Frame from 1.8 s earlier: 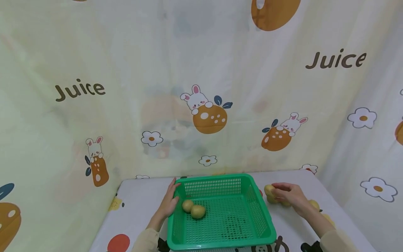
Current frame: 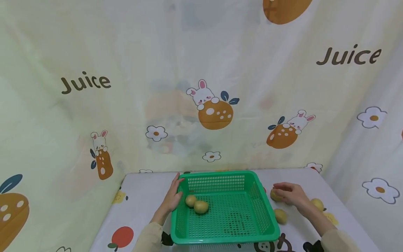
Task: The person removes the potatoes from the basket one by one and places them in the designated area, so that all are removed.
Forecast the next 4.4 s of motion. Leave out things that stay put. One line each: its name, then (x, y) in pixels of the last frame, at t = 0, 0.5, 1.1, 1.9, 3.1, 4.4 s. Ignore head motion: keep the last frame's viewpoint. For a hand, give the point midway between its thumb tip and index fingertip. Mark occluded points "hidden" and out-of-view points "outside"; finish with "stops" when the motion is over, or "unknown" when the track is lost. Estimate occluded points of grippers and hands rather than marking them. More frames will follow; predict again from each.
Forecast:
large oval yellow potato: (201, 206) (201, 206) (201, 206) (201, 209) (207, 197) (261, 181)
right hand: (277, 186) (257, 173) (227, 179) (205, 198) (212, 189) (266, 172)

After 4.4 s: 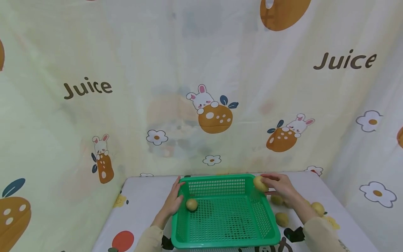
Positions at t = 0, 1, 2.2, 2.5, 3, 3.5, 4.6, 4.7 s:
large oval yellow potato: (261, 184) (294, 212) (296, 220) stops
right hand: (266, 175) (296, 203) (297, 192) (277, 177) (234, 177) (210, 192) (199, 200) (199, 201)

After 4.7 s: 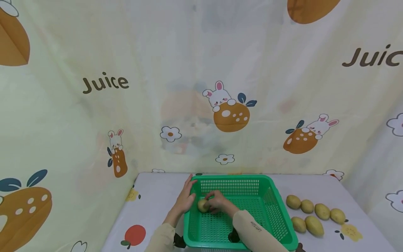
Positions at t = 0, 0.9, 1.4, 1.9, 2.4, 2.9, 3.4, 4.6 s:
small round yellow potato: (203, 206) (203, 209) (213, 203) (240, 193) (272, 190) (305, 206) (316, 219) (339, 232)
right hand: (211, 200) (210, 203) (220, 198) (247, 188) (278, 187) (313, 203) (324, 213) (346, 228)

